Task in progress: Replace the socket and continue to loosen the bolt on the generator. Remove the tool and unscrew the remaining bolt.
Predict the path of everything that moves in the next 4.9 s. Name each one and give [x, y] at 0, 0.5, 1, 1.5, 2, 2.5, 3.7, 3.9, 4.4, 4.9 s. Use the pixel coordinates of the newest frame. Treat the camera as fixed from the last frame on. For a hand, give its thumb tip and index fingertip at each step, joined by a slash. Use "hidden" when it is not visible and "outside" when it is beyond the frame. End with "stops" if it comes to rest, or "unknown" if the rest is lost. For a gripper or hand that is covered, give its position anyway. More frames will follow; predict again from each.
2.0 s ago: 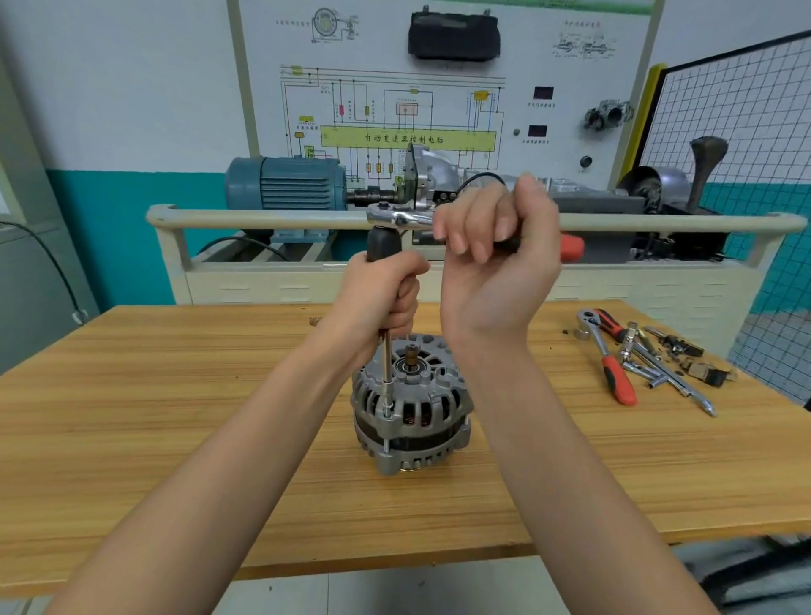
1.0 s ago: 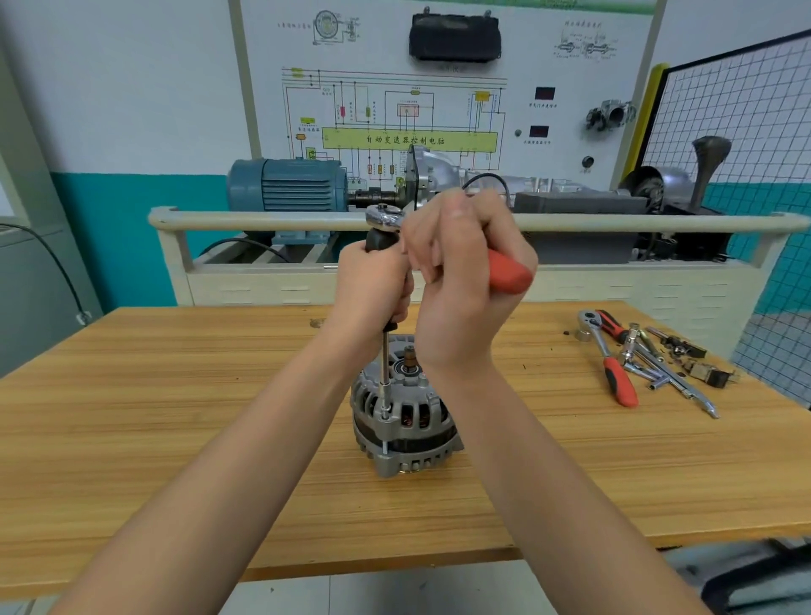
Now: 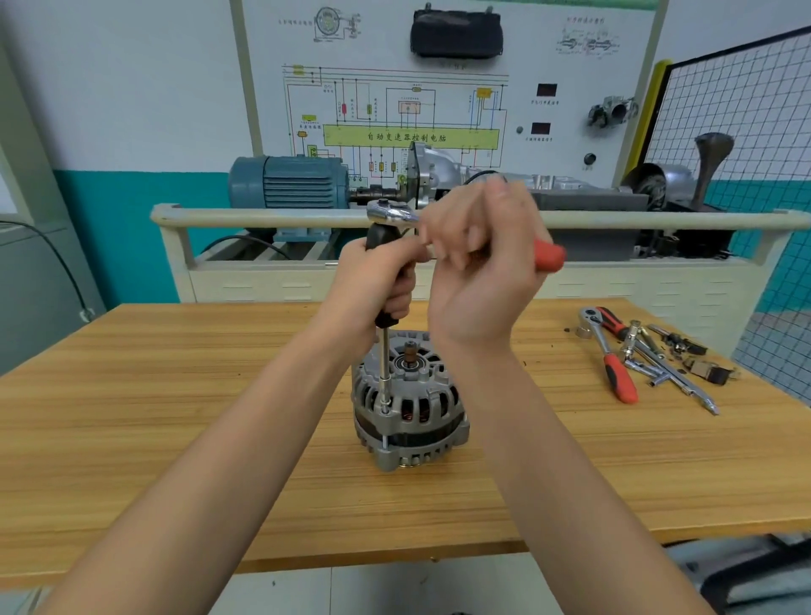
red-handled ratchet with black socket driver: [381, 241] [387, 240] [374, 241] [384, 240] [389, 242] [378, 240] [241, 245] [269, 270] [292, 285] [372, 267]
long steel bolt: [385, 431] [385, 431] [385, 431] [385, 431] [385, 431] [385, 431] [409, 328] [430, 317] [440, 307] [514, 341]
left hand: [423, 259]/[401, 270] [428, 261]/[395, 273] [431, 252]/[399, 270] [414, 249]/[396, 259] [441, 264]/[399, 279] [424, 256]/[387, 271] [269, 207]/[247, 237] [281, 233]/[277, 237] [311, 263]/[314, 272] [393, 254]/[389, 248]
right hand: [468, 182]/[478, 226] [496, 179]/[503, 229] [494, 163]/[510, 211] [450, 196]/[462, 222] [500, 177]/[514, 217] [478, 169]/[454, 177] [386, 320]/[379, 325] [403, 312]/[396, 314] [421, 304]/[415, 308] [506, 340]/[499, 332]

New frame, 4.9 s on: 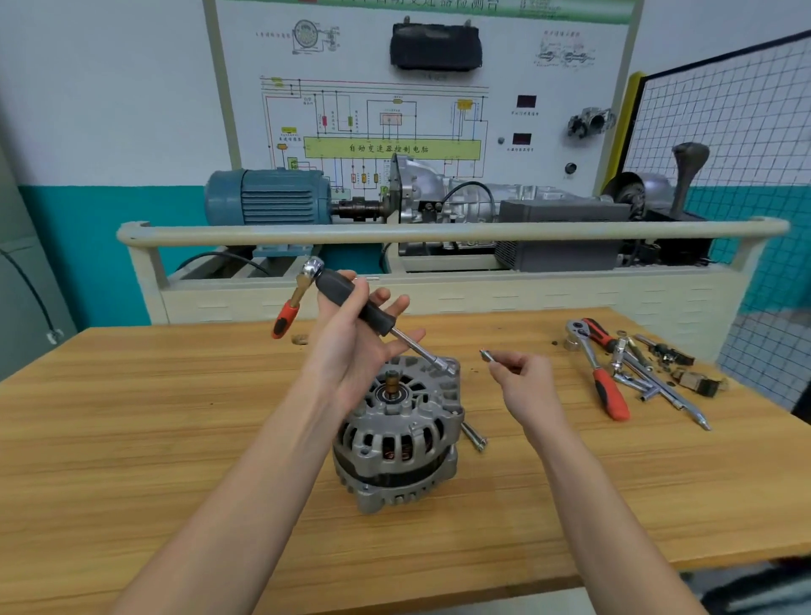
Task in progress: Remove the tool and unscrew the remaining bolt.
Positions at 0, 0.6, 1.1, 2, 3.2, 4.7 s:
red-handled ratchet with black socket driver: [345, 293] [381, 299] [379, 296] [339, 270] [341, 291] [381, 281]
long steel bolt: [499, 363] [478, 417] [475, 423] [480, 430] hidden hidden
left hand: [366, 279]/[363, 272] [402, 282]/[401, 285] [403, 280]/[402, 281] [373, 293]/[367, 275] [379, 309]/[363, 317] [433, 291]/[393, 308]
right hand: [491, 362]/[483, 353] [473, 414]/[473, 409] [481, 409]/[474, 404] [431, 342]/[417, 338] [393, 369]/[382, 347] [394, 361]/[377, 347]

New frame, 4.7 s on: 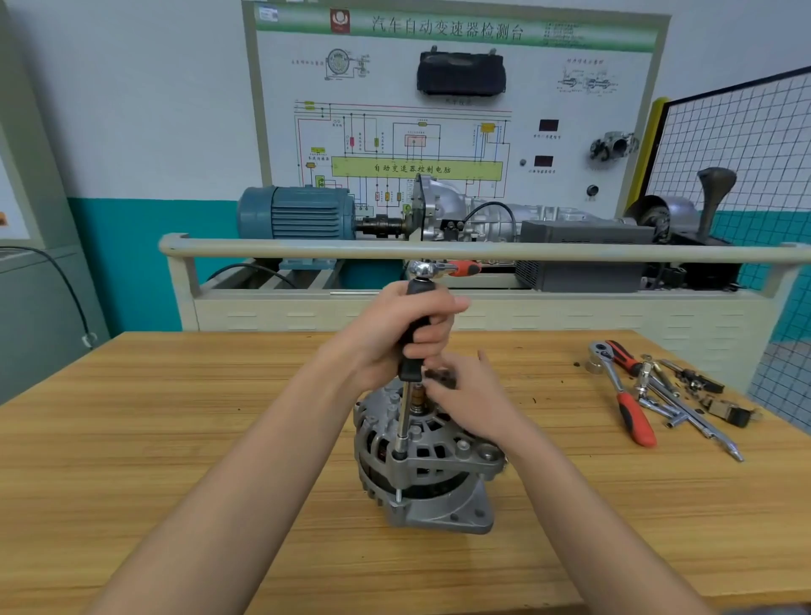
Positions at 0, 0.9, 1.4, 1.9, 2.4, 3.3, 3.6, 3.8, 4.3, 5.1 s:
red-handled ratchet with black socket driver: [419, 297] [394, 299] [394, 301] [411, 311] [409, 309] [407, 305] [410, 305] [420, 303] [413, 305] [398, 301]
left hand: [469, 308]/[430, 323] [438, 309]/[402, 330] [441, 318]/[404, 337] [408, 367]/[408, 382] [404, 383]/[412, 376] [454, 310]/[426, 330] [460, 324]/[418, 337] [469, 322]/[426, 341] [461, 323]/[418, 345] [448, 329]/[415, 337]
right hand: [422, 375]/[406, 361] [459, 264]/[483, 326] [508, 222]/[516, 276] [515, 232]/[524, 280] unknown

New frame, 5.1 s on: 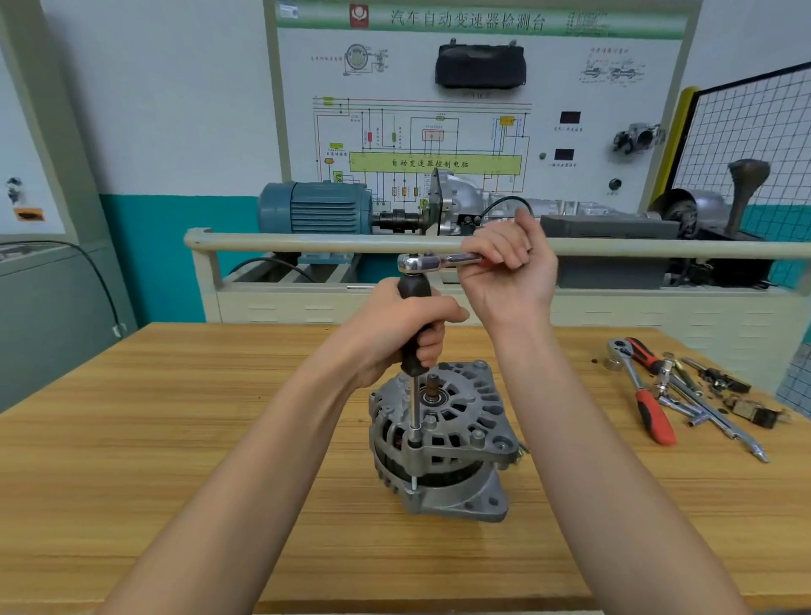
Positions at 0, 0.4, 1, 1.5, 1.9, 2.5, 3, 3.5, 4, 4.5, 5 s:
red-handled ratchet with black socket driver: [414, 292] [418, 293] [399, 293] [397, 290] [392, 290] [406, 291] [401, 292] [428, 296] [406, 295] [391, 296] [401, 295]
left hand: [463, 320]/[431, 326] [466, 314]/[420, 328] [458, 318]/[411, 327] [444, 305]/[405, 322] [436, 301]/[405, 316] [448, 311]/[416, 323] [446, 308]/[416, 316] [478, 330]/[434, 339] [450, 334]/[407, 334] [432, 328]/[408, 331] [456, 309]/[408, 326]
right hand: [510, 212]/[526, 253] [527, 220]/[541, 264] [523, 216]/[538, 266] [523, 217]/[538, 265] [511, 226]/[513, 291] [526, 226]/[540, 270] [533, 224]/[539, 288] [541, 215]/[561, 260] [527, 218]/[542, 265] [486, 219]/[502, 257] [504, 226]/[521, 266]

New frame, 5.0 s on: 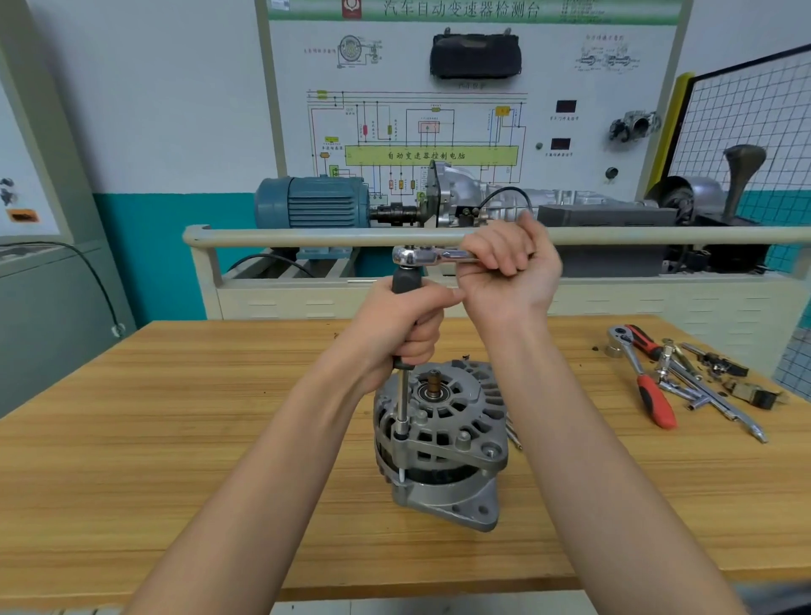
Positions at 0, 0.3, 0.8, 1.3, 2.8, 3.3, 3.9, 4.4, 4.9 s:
red-handled ratchet with black socket driver: [407, 284] [401, 284] [399, 280] [404, 280] [387, 287] [376, 285] [376, 282] [368, 278] [378, 284]
left hand: [462, 297]/[416, 314] [439, 300]/[414, 311] [453, 297]/[415, 312] [441, 296]/[421, 308] [424, 376]/[439, 370] [430, 306]/[390, 321] [430, 295]/[397, 311] [413, 289]/[379, 303] [425, 298]/[395, 303]
right hand: [508, 214]/[527, 253] [493, 229]/[499, 294] [500, 207]/[513, 248] [506, 222]/[499, 286] [482, 214]/[499, 249] [492, 202]/[502, 249] [492, 206]/[501, 250] [486, 200]/[494, 255] [501, 202]/[510, 253]

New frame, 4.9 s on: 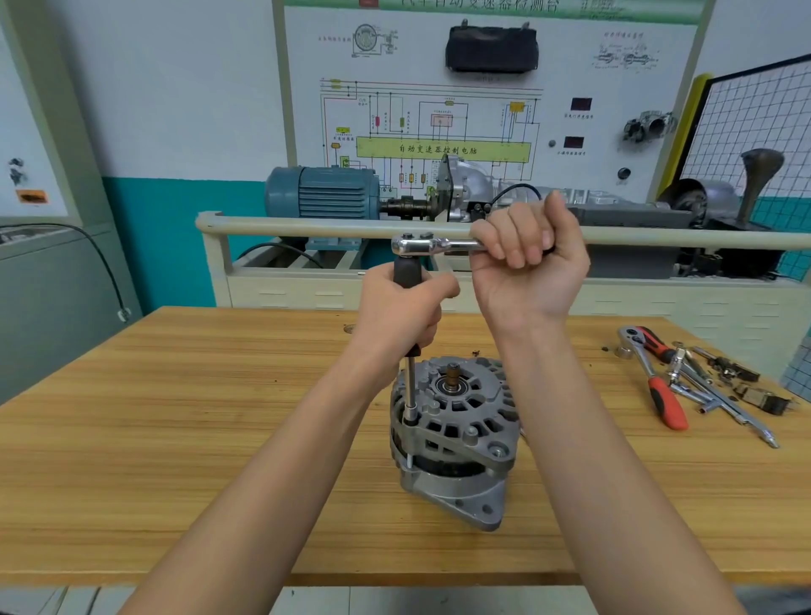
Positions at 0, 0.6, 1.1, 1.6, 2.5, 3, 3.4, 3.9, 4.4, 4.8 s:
red-handled ratchet with black socket driver: [407, 275] [415, 270] [412, 270] [412, 270] [420, 274] [424, 274] [408, 275] [401, 270] [407, 275] [424, 270]
left hand: [451, 291]/[423, 294] [453, 291]/[424, 304] [459, 293]/[421, 303] [463, 289]/[422, 304] [475, 297]/[433, 314] [459, 294]/[443, 304] [448, 300]/[425, 304] [443, 289]/[415, 298] [458, 298]/[424, 304] [476, 292]/[429, 304]
right hand: [537, 196]/[545, 248] [546, 205]/[556, 258] [526, 199]/[545, 262] [518, 201]/[532, 242] [518, 203]/[524, 242] [514, 213]/[523, 274] [535, 189]/[547, 247] [525, 196]/[537, 253] [532, 198]/[542, 259] [538, 203]/[552, 249]

